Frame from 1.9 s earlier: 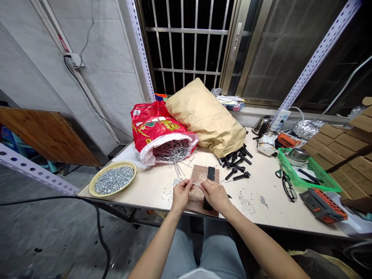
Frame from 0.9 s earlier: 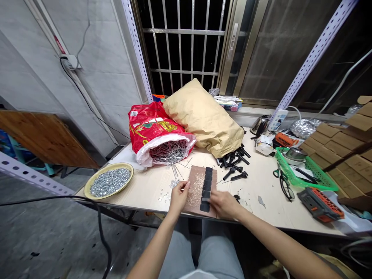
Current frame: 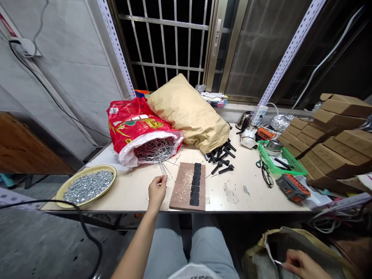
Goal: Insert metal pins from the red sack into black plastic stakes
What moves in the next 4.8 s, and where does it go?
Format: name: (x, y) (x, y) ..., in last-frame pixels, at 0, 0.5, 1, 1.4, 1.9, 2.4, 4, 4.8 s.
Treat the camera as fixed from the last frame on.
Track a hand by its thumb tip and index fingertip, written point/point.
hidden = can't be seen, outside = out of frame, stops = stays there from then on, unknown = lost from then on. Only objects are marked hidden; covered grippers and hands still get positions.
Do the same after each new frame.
black plastic stake with pin: (226, 170) (222, 172) (217, 175) (202, 183) (201, 186) (211, 196) hidden hidden
black plastic stake with pin: (217, 168) (217, 168) (217, 168) (217, 168) (217, 168) (217, 168) (217, 168) (212, 178)
left hand: (167, 177)/(167, 177) (166, 180)/(167, 179) (171, 176)/(171, 177) (181, 176)/(176, 173) (183, 179)/(176, 172) (182, 181)/(180, 177) (132, 176)/(131, 174) (181, 175)/(180, 176)
right hand: (281, 260)/(290, 268) (219, 176)/(217, 176) (211, 174)/(211, 176) (189, 180)/(191, 181) (189, 182)/(191, 186) (198, 192)/(201, 194) (285, 255)/(297, 264) (207, 175)/(204, 174)

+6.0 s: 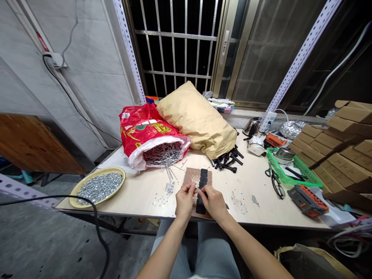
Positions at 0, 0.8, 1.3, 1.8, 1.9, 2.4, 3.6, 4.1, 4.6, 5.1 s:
black plastic stake with pin: (212, 198) (211, 196) (218, 185) (217, 187) (218, 194) (216, 194) hidden hidden hidden hidden
bunch of black plastic stakes: (227, 162) (227, 162) (227, 162) (227, 162) (227, 162) (227, 162) (228, 160) (229, 166) (233, 165) (197, 169)
left hand: (195, 185)/(195, 186) (196, 186)/(195, 185) (192, 186)/(191, 182) (184, 185)/(184, 184) (184, 186)/(184, 184) (186, 186)/(186, 184) (220, 162)/(219, 159) (230, 164)/(230, 159) (233, 169)/(232, 167) (206, 172)/(204, 171)
right hand: (201, 191)/(202, 195) (201, 191)/(201, 195) (206, 185)/(208, 188) (206, 193)/(207, 197) (205, 197)/(206, 201) (205, 194)/(208, 200) (239, 160)/(239, 156) (247, 175)/(249, 176) (241, 176)/(242, 177) (210, 180)/(206, 175)

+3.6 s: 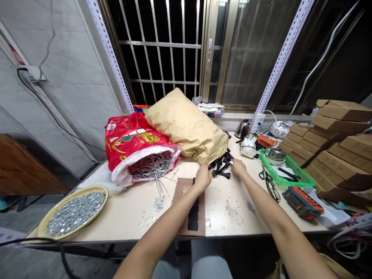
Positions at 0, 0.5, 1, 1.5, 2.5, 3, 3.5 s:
bunch of black plastic stakes: (220, 167) (223, 173) (225, 172) (186, 182) (146, 213) (163, 215) (163, 212)
left hand: (212, 170)/(211, 167) (223, 170)/(223, 166) (226, 176)/(225, 175) (196, 184)/(194, 182) (165, 210)/(157, 202) unknown
right hand: (232, 166)/(232, 162) (242, 181)/(243, 182) (235, 184)/(236, 184) (202, 193)/(197, 186) (166, 209)/(164, 195) (166, 219)/(159, 209) (166, 220)/(163, 196)

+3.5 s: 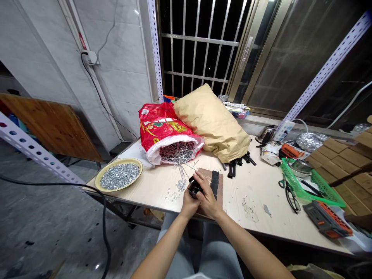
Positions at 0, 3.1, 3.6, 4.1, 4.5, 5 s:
bunch of black plastic stakes: (195, 188) (161, 186) (161, 186) (161, 185) (161, 193) (171, 200)
left hand: (205, 194)/(200, 180) (171, 187)/(164, 186) (171, 187)/(164, 185) (171, 188)/(163, 184) (173, 193)/(168, 190) (181, 201)/(173, 193)

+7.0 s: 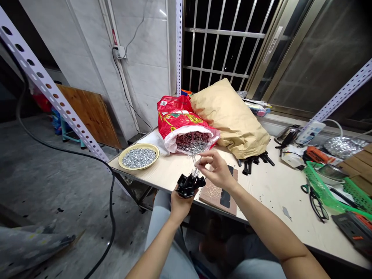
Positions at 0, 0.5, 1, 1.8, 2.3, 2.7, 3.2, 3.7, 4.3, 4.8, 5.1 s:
bunch of black plastic stakes: (189, 185) (183, 184) (186, 188) (184, 185) (184, 185) (186, 189) (184, 186) (187, 186) (193, 194) (194, 200) (192, 197)
metal pin: hidden hidden hidden hidden (195, 156) (181, 182) hidden hidden hidden hidden hidden
metal pin: hidden hidden hidden hidden hidden (204, 157) (206, 156) (208, 155) (197, 202) hidden hidden
left hand: (197, 191)/(192, 183) (194, 190)/(189, 183) (193, 192)/(187, 185) (190, 191)/(185, 183) (190, 191)/(185, 184) (192, 192)/(188, 186) (191, 190)/(185, 183) (193, 189)/(188, 182) (198, 199)/(193, 189) (199, 203)/(193, 190) (201, 198)/(194, 188)
right hand: (200, 168)/(201, 156) (201, 157)/(201, 158) (204, 157)/(201, 156) (194, 155)/(194, 155) (197, 156)/(195, 150) (190, 186)/(187, 183) (199, 158)/(198, 155) (209, 152)/(211, 149) (207, 205)/(202, 205) (205, 231)/(200, 220) (229, 202)/(228, 191)

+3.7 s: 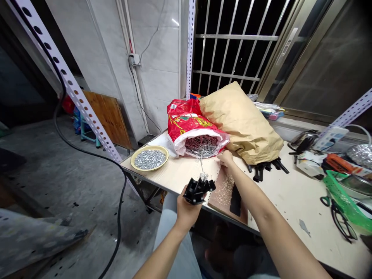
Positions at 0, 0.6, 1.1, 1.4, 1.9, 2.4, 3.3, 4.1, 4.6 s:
bunch of black plastic stakes: (198, 190) (203, 198) (205, 205) (202, 201) (217, 178) (265, 191) (275, 196) stops
metal pin: (217, 159) (214, 209) hidden hidden hidden hidden hidden hidden hidden
black plastic stake with pin: hidden hidden hidden hidden hidden hidden (270, 226) (251, 219) (242, 208)
left hand: (204, 193)/(198, 186) (209, 204)/(203, 193) (210, 208)/(203, 194) (211, 203)/(205, 192) (230, 183)/(228, 177) (276, 195)/(271, 191) (264, 218)/(261, 216) (197, 184)/(197, 184) (196, 180)/(197, 179)
right hand: (219, 156)/(221, 153) (220, 212)/(216, 211) (219, 239)/(214, 227) (244, 211)/(243, 198) (232, 176)/(228, 172) (269, 185)/(271, 186) (253, 227)/(249, 198) (240, 211)/(238, 213) (232, 200)/(230, 201)

